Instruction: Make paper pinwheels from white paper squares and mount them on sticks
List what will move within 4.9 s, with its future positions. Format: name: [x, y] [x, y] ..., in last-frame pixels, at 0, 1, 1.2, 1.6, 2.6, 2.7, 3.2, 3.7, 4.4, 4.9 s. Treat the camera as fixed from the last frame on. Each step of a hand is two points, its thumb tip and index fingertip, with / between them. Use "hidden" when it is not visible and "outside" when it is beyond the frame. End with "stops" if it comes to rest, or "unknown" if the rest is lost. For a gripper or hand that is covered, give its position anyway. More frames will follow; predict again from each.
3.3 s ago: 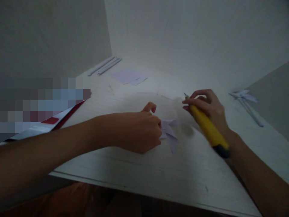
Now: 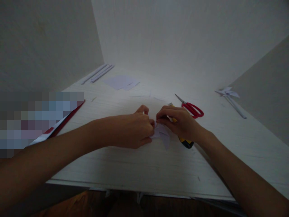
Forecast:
white paper pinwheel head: [159, 131] [159, 131] [160, 131] [158, 131] [159, 128] [160, 127] [167, 103] [168, 97] stops
left hand: [153, 138]/[149, 139] [157, 132]/[151, 134] [159, 127]/[156, 132] [149, 121]/[151, 113] [158, 127]/[160, 126] [158, 125]/[159, 125] [165, 102]/[160, 104] [167, 99]/[165, 99] [166, 97]/[165, 96] [164, 97]/[164, 95]
right hand: [160, 120]/[158, 123] [160, 124]/[158, 128] [159, 123]/[159, 126] [161, 125]/[160, 128] [165, 127]/[166, 129] [165, 127]/[165, 128] [172, 106]/[173, 111] [175, 103]/[176, 109] [170, 105]/[172, 111] [169, 104]/[172, 109]

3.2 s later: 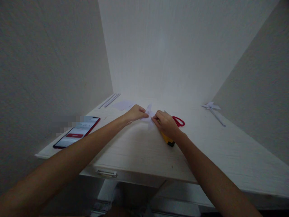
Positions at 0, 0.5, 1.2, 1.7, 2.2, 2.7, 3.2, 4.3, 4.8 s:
left hand: [149, 116]/[146, 118] [151, 114]/[151, 114] stops
right hand: [153, 118]/[154, 121] [154, 116]/[156, 120] [152, 118]/[154, 121] [152, 117]/[154, 120] [151, 116]/[154, 119] [154, 116]/[152, 120] [151, 114]/[155, 117] [150, 113]/[153, 115] [151, 116]/[152, 122]

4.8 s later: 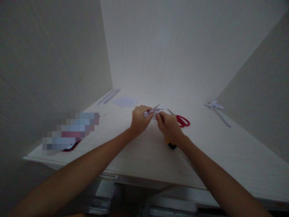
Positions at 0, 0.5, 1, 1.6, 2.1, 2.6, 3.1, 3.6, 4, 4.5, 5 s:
left hand: [153, 112]/[153, 112] [153, 112]/[153, 114] [153, 112]/[155, 113] [154, 112]/[155, 113] [156, 113]/[156, 113] [154, 111]/[154, 113] [155, 113]/[155, 114] [155, 114]/[155, 114] [152, 110]/[153, 110] [126, 95]/[128, 91] [116, 97]/[115, 100]
right hand: [156, 115]/[157, 122] [154, 115]/[155, 122] [154, 116]/[154, 120] [156, 116]/[155, 122] [157, 115]/[155, 120] [155, 115]/[155, 122] [156, 116]/[158, 122] [156, 115]/[156, 116] [158, 114]/[157, 114] [161, 112]/[160, 112] [162, 111]/[161, 112]

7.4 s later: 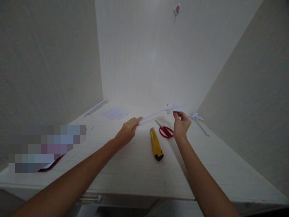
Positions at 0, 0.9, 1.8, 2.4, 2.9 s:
white paper pinwheel head: [176, 109] [175, 110] [152, 99] [146, 102] [184, 108]
rolled white paper stick: [154, 114] [155, 116] [149, 121] [146, 125] [187, 124]
left hand: [138, 123]/[143, 118] [136, 125]/[144, 120] [151, 134]/[152, 137] [151, 134]/[150, 139] [145, 129]/[143, 132]
right hand: [175, 111]/[174, 112] [173, 112]/[172, 109] [147, 125]/[148, 132] [146, 128]/[147, 136] [187, 125]/[188, 125]

